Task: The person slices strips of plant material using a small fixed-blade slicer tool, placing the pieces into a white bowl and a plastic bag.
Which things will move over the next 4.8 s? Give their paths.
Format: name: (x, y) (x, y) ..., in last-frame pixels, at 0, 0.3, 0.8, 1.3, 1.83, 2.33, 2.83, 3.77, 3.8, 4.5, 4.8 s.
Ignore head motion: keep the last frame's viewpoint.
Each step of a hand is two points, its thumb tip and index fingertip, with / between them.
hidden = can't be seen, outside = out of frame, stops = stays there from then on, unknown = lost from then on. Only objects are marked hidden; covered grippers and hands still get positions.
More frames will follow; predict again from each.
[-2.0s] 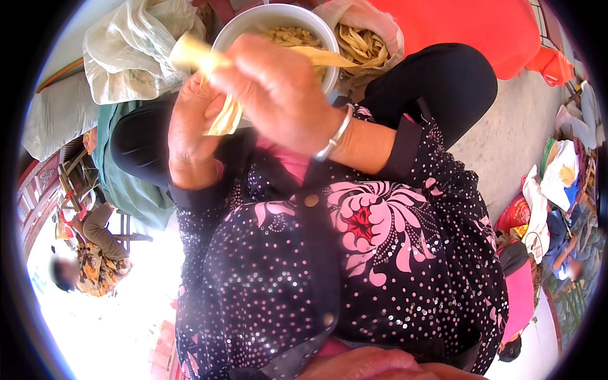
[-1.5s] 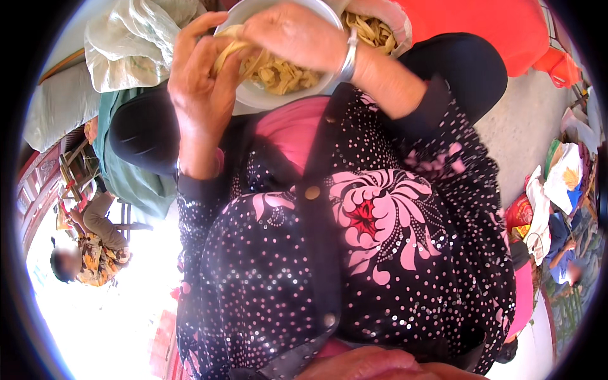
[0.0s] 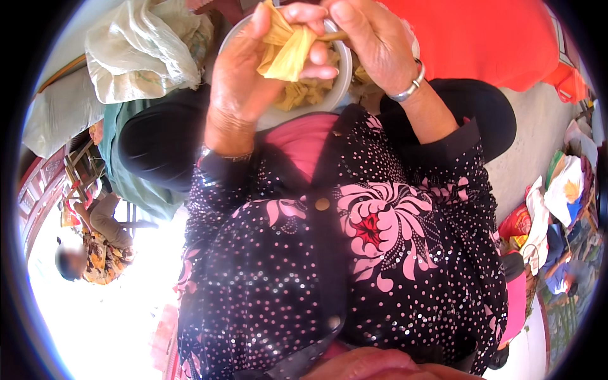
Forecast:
long yellow strip: (288, 47) (277, 31) (281, 48) (246, 24) outside (241, 77) (285, 67) (275, 108) (276, 109) (294, 96) (298, 85)
left hand: (250, 6)/(315, 11) (205, 19)/(246, 14) (247, 29)/(272, 38) (204, 19)/(215, 20) outside (272, 69)/(281, 67) (254, 61)/(274, 63) (270, 84)/(271, 73) (269, 82)/(272, 69) (285, 103)/(295, 64) (299, 92)/(298, 55)
right hand: (334, 9)/(336, 23) (337, 24)/(345, 32) (303, 56)/(299, 50) (275, 19)/(299, 30) outside (240, 86)/(247, 74) (237, 150)/(246, 141) (276, 86)/(279, 85) (277, 86)/(279, 85) (307, 64)/(293, 86) (313, 57)/(296, 80)

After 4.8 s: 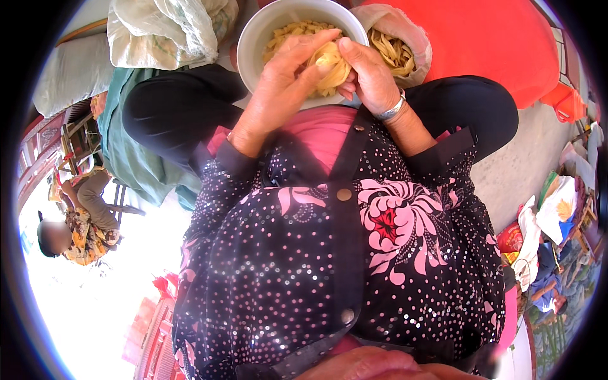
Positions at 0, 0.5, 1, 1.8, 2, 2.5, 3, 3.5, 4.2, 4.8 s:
long yellow strip: (330, 65) (333, 71) (328, 68) (321, 49) (324, 50) (302, 43) outside outside (289, 75) (315, 33)
left hand: (331, 69)/(335, 35) (322, 40)/(334, 37) (308, 32)/(351, 44) (266, 22)/(311, 25) (295, 30)/(318, 42) (263, 24)/(275, 27) unknown
right hand: (347, 41)/(325, 62) (342, 37)/(334, 40) (359, 36)/(343, 40) (353, 62)/(359, 60) (349, 64)/(356, 60) (330, 51)/(335, 68) unknown

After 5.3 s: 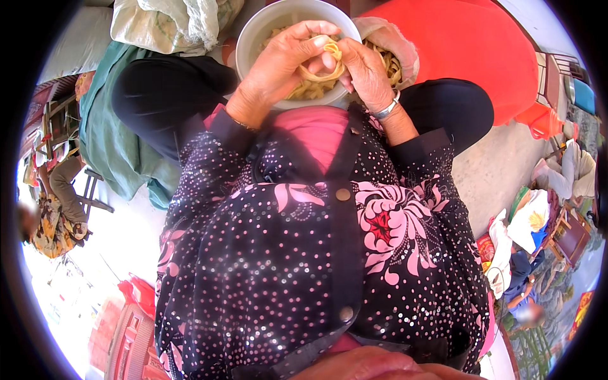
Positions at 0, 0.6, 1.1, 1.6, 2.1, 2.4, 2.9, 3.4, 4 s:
long yellow strip: (325, 61) (328, 62) (326, 49) (322, 53) (308, 55) (303, 53) (303, 28) (386, 4) (344, 43)
left hand: (323, 41)/(337, 33) (322, 33)/(334, 36) (294, 20)/(329, 36) (297, 21)/(320, 38) (304, 38)/(309, 44) (303, 37)/(306, 39) (269, 13)/(275, 15) outside (300, 60)/(299, 58)
right hand: (340, 46)/(328, 57) (339, 42)/(335, 47) (385, 47)/(372, 61) (346, 65)/(342, 65) (321, 63)/(316, 70) (312, 60)/(310, 74) (336, 38)/(346, 63) outside (293, 52)/(292, 56)

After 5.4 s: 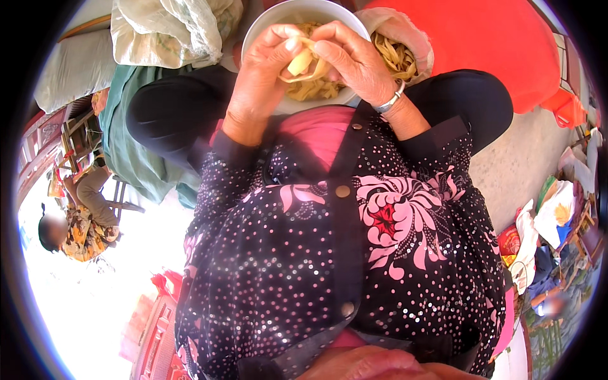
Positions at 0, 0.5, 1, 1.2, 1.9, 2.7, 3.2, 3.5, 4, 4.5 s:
long yellow strip: (304, 61) (323, 63) (333, 55) (329, 59) (324, 50) (300, 3) outside outside (335, 43) (318, 26)
left hand: (293, 45)/(299, 36) (329, 61)/(332, 30) (316, 28)/(339, 32) (311, 25)/(350, 39) (295, 25)/(320, 38) outside outside outside/(267, 11) (325, 33)/(345, 46) (307, 34)/(310, 39)
right hand: (317, 44)/(313, 51) (338, 45)/(322, 57) (343, 28)/(345, 27) (353, 31)/(347, 36) (350, 59)/(347, 62) (331, 5)/(346, 14) outside outside (293, 86)/(293, 89) (330, 26)/(321, 43)

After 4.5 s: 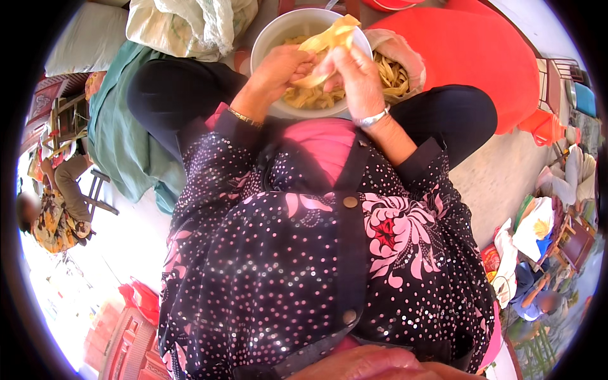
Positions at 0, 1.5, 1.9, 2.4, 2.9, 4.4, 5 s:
long yellow strip: (325, 46) (318, 49) (327, 44) (322, 43) (298, 43) (294, 49) (295, 51)
left hand: (312, 52)/(314, 57) (315, 49)/(327, 33) (329, 46)/(320, 24) (327, 44)/(328, 33) (272, 24)/(303, 29) (264, 30)/(279, 49) (297, 41)/(302, 60)
right hand: (339, 47)/(326, 62) (335, 41)/(323, 47) (338, 39)/(324, 50) (334, 41)/(322, 46) (313, 18)/(304, 28) (333, 56)/(343, 65) (318, 69)/(316, 71)

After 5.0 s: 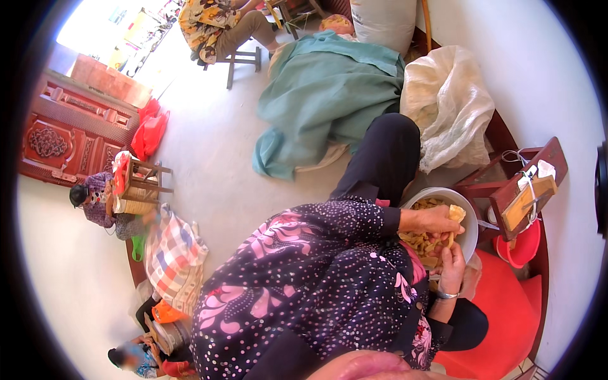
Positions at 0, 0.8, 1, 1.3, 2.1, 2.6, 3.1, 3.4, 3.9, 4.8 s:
long yellow strip: (453, 228) (484, 221) (516, 215) (535, 209) (449, 255) (449, 218) (443, 236) (453, 228) (443, 239) (455, 243)
left hand: (462, 231)/(450, 237) (486, 203)/(485, 204) (516, 197)/(514, 199) (534, 190)/(530, 193) (447, 239)/(443, 250) (450, 207)/(448, 224) (443, 220)/(436, 223) (445, 239)/(440, 245) (444, 239)/(448, 236) (457, 247)/(459, 244)
right hand: (447, 246)/(443, 243) (485, 238)/(481, 243) (517, 230)/(514, 238) (535, 219)/(534, 228) (417, 248)/(416, 248) (434, 244)/(423, 248) (456, 242)/(451, 241) (455, 232)/(453, 231) (453, 236)/(440, 239) (467, 245)/(449, 241)

